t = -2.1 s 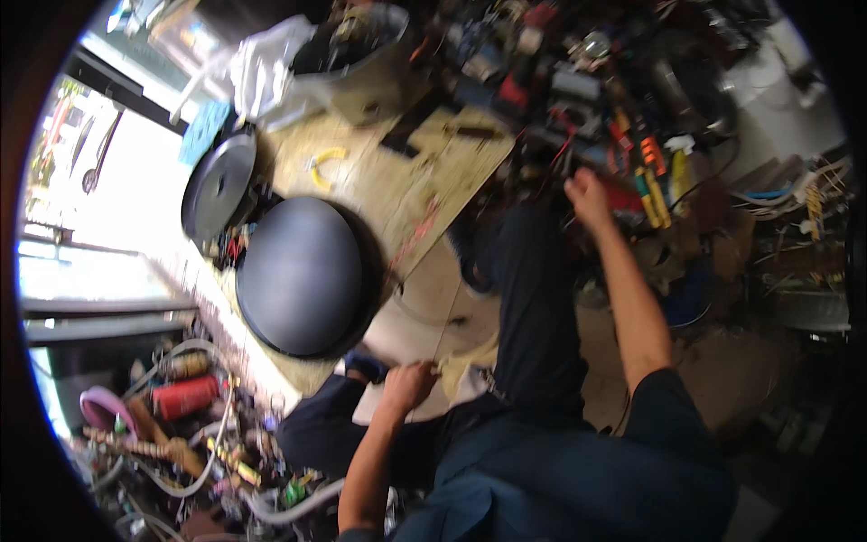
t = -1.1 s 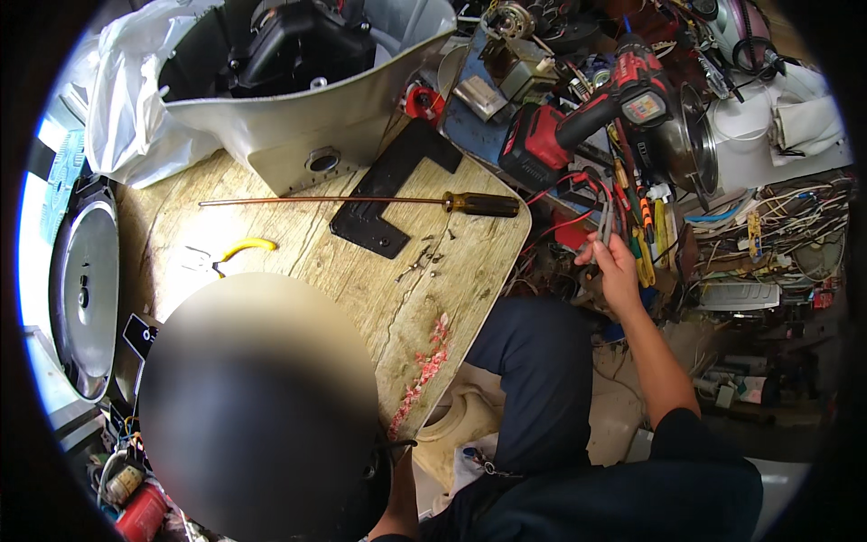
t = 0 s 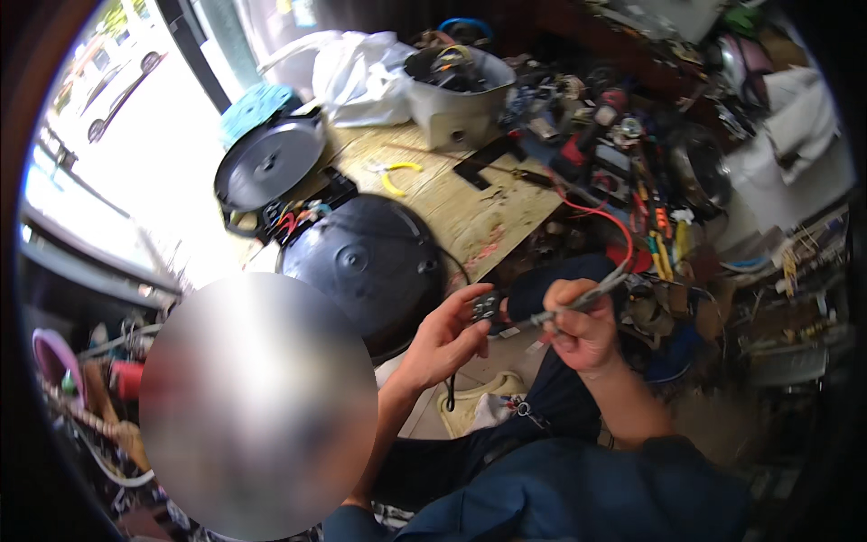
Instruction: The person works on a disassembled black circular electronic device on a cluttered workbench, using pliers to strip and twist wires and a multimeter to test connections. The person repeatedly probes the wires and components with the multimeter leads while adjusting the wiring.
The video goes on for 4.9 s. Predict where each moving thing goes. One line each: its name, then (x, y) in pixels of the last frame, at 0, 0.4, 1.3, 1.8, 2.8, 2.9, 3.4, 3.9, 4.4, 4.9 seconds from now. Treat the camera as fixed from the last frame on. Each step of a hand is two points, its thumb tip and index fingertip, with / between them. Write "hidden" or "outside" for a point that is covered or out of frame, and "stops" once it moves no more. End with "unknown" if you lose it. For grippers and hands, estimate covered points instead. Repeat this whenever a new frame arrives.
black power plug with cord: (486, 309) (476, 319) (468, 315) (471, 315) (472, 320) (472, 321) (471, 318) (468, 315) (463, 314) (472, 318)
gray multimeter probe with red lead: (580, 304) (566, 319) (550, 319) (536, 318) (543, 316) (543, 317) (539, 310) (528, 324) (526, 320) (532, 307)
gray multimeter probe with black lead: (577, 299) (547, 314) (548, 298) (544, 297) (540, 297) (541, 298) (545, 291) (529, 306) (526, 303) (529, 291)
left hand: (487, 325)/(491, 286) (480, 336)/(479, 306) (474, 329)/(473, 298) (476, 328)/(471, 300) (478, 334)/(473, 305) (478, 335)/(474, 306) (477, 333)/(468, 297) (474, 327)/(462, 299) (473, 324)/(460, 300) (479, 332)/(473, 303)
right hand: (560, 319)/(560, 297) (547, 319)/(524, 308) (552, 290)/(531, 296) (544, 292)/(527, 289) (527, 296)/(512, 296) (527, 296)/(513, 295) (543, 288)/(525, 287) (520, 302)/(504, 298) (514, 299)/(498, 302) (530, 284)/(513, 291)

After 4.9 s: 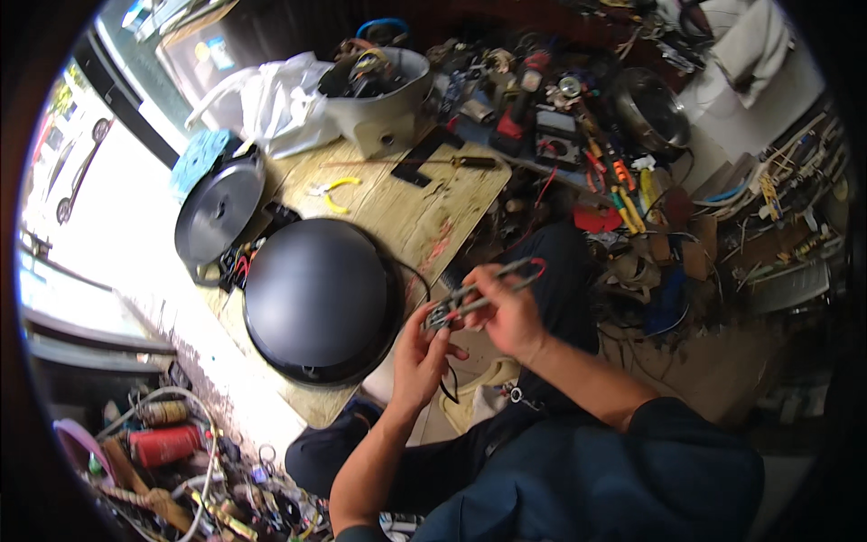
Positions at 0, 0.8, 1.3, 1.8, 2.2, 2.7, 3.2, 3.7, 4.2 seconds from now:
black power plug with cord: (438, 318) (460, 334) (462, 333) (462, 331) (464, 330) (466, 328) (462, 327) (459, 326) (450, 322)
left hand: (446, 331)/(434, 304) (464, 346)/(460, 319) (463, 348)/(459, 319) (465, 346)/(462, 318) (467, 345)/(463, 316) (467, 345)/(465, 317) (466, 342)/(463, 313) (464, 342)/(458, 310) (454, 334)/(446, 308)
right hand: (483, 274)/(468, 284) (481, 275)/(475, 293) (482, 274)/(477, 294) (494, 265)/(483, 283) (486, 274)/(480, 288) (485, 264)/(481, 283) (483, 261)/(480, 281) (481, 257)/(477, 278) (489, 261)/(473, 264)

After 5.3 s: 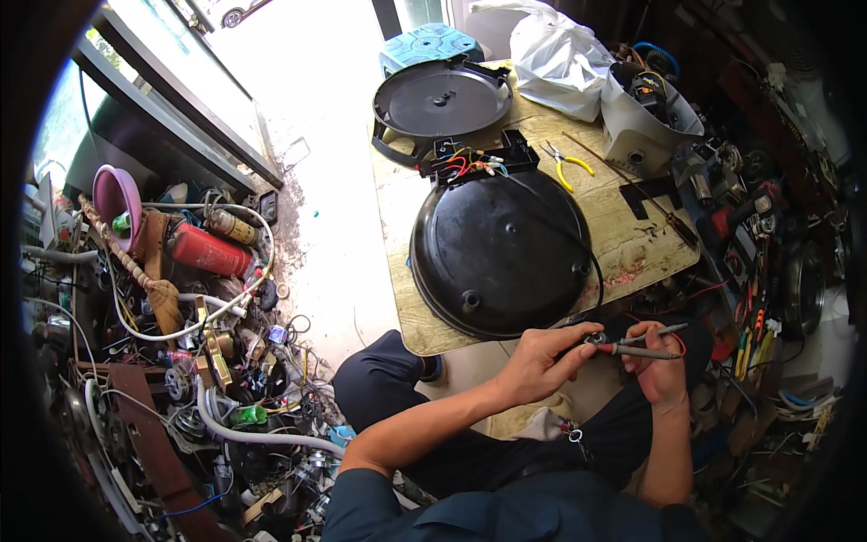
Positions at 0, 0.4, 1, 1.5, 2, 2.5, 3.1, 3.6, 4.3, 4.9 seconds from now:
black power plug with cord: (596, 339) (606, 367) (604, 369) (598, 360) (598, 383) (564, 370) (459, 326) (507, 321) (563, 401) (554, 402)
gray multimeter probe with red lead: (639, 352) (643, 387) (645, 390) (640, 382) (627, 410) (602, 391) (518, 326) (562, 323) (587, 427) hidden
gray multimeter probe with black lead: (653, 335) (642, 353) (636, 359) (630, 352) (635, 371) (641, 305) (596, 259) (607, 234) (555, 353) (510, 359)
left hand: (590, 348)/(601, 328) (599, 375)/(609, 357) (600, 373)/(610, 366) (593, 368)/(603, 358) (592, 393)/(604, 378) (556, 377)/(568, 358) (453, 334)/(461, 315) (501, 331)/(508, 309) (560, 410)/(564, 400) (560, 410)/(566, 396)
right hand: (653, 329)/(636, 327) (623, 362)/(623, 349) (608, 398)/(603, 386) (672, 357)/(673, 370) (635, 377)/(614, 352) (626, 303)/(619, 288) (579, 276)/(588, 272) (589, 241)/(595, 239) (555, 364)/(543, 349) (499, 357)/(495, 344)

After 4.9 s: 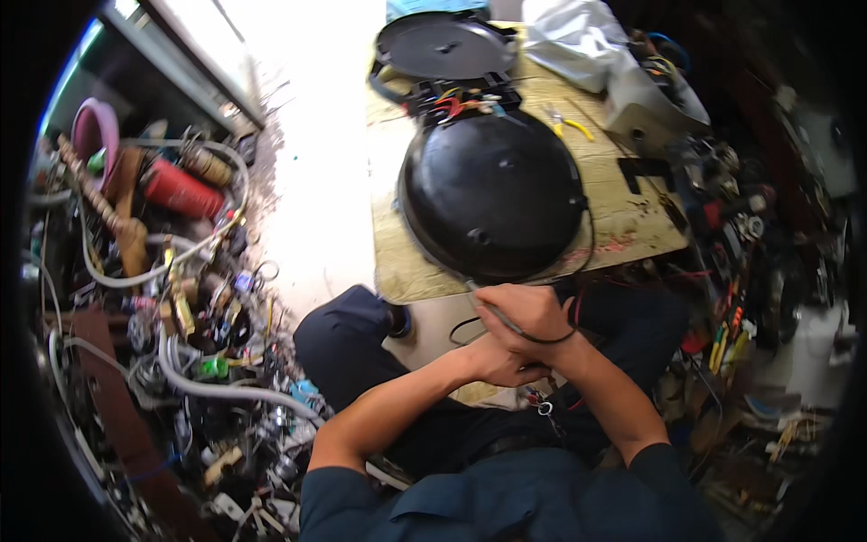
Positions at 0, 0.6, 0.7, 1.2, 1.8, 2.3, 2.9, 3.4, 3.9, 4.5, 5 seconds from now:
black power plug with cord: (536, 367) hidden hidden hidden hidden hidden hidden hidden hidden (553, 336) (557, 341)
gray multimeter probe with red lead: hidden hidden hidden hidden hidden hidden (574, 355) (583, 358) (589, 354) (595, 348) (594, 350)
gray multimeter probe with black lead: (499, 313) hidden hidden hidden hidden hidden hidden hidden (507, 319) (539, 426) (545, 377)
left hand: (543, 376)/(548, 363) (508, 365)/(520, 339) (502, 362)/(515, 336) (496, 360)/(513, 333) (531, 366)/(553, 337) (535, 365)/(559, 337) (539, 366)/(559, 326) (544, 371)/(562, 313) (540, 361)/(557, 320) (557, 347)/(562, 312) (560, 354)/(562, 328)
right hand: (487, 311)/(484, 295) (471, 296)/(481, 297) (469, 296)/(481, 297) (468, 296)/(480, 296) (466, 296)/(476, 295) (464, 297)/(474, 292) (469, 292)/(477, 296) (470, 292)/(479, 295) (496, 323)/(495, 308) (536, 438)/(546, 429) (535, 382)/(546, 372)

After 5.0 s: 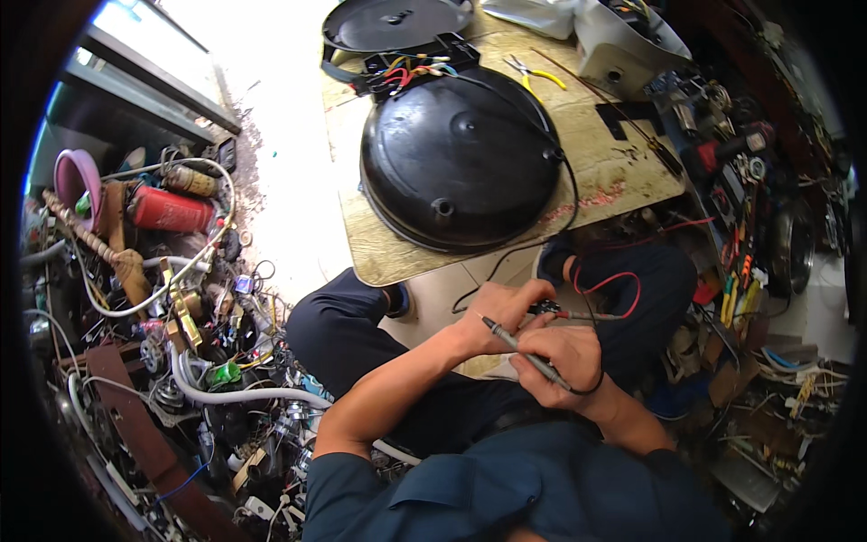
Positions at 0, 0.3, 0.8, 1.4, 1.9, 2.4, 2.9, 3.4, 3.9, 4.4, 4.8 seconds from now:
gray multimeter probe with black lead: (526, 352) (490, 305) (478, 288) (476, 285) (473, 280) hidden hidden hidden hidden hidden hidden
left hand: (549, 323)/(548, 295) (528, 340)/(540, 311) (547, 335)/(558, 302) (551, 335)/(561, 301) (552, 335)/(562, 299) (534, 334)/(544, 299) (535, 337)/(545, 302) (533, 318)/(533, 304) stops
right hand: (517, 358)/(526, 347) (478, 308)/(483, 294) (466, 288)/(469, 277) (467, 288)/(465, 270) (466, 283)/(465, 266) (449, 274)/(461, 268) (443, 269)/(455, 266) (431, 274)/(433, 265) (447, 282)/(453, 277) (445, 283)/(452, 276) (442, 280)/(445, 273)

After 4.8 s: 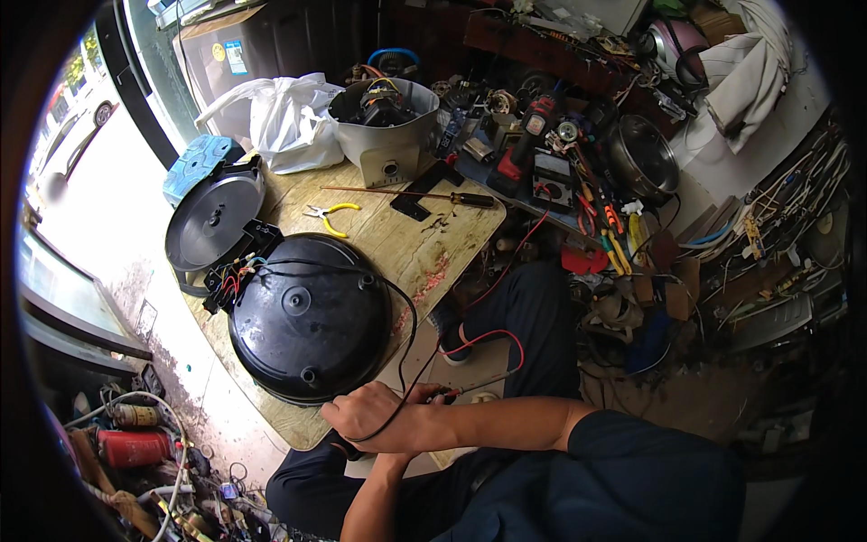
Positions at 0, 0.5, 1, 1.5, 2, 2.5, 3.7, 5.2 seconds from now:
black power plug with cord: (442, 397) (440, 395) (437, 393) (441, 396) (444, 380) (463, 379) (484, 387) (466, 393)
gray multimeter probe with red lead: (482, 383) (480, 383) (477, 381) (487, 388) (486, 374) (500, 377) (512, 398) (503, 399)
gray multimeter probe with black lead: hidden hidden hidden hidden hidden (330, 414) (360, 418) hidden
left hand: (443, 402)/(440, 390) (442, 401)/(446, 389) (440, 397)/(442, 388) (441, 396)/(446, 387) (441, 387)/(441, 371) (462, 390)/(461, 371) (484, 396)/(483, 380) (465, 399)/(469, 383)
right hand: (347, 420)/(345, 416) (345, 421)/(344, 415) (347, 423)/(345, 416) (344, 427)/(341, 421) (329, 427)/(329, 424) (337, 429)/(340, 427) (371, 424)/(371, 423) (368, 416)/(366, 411)

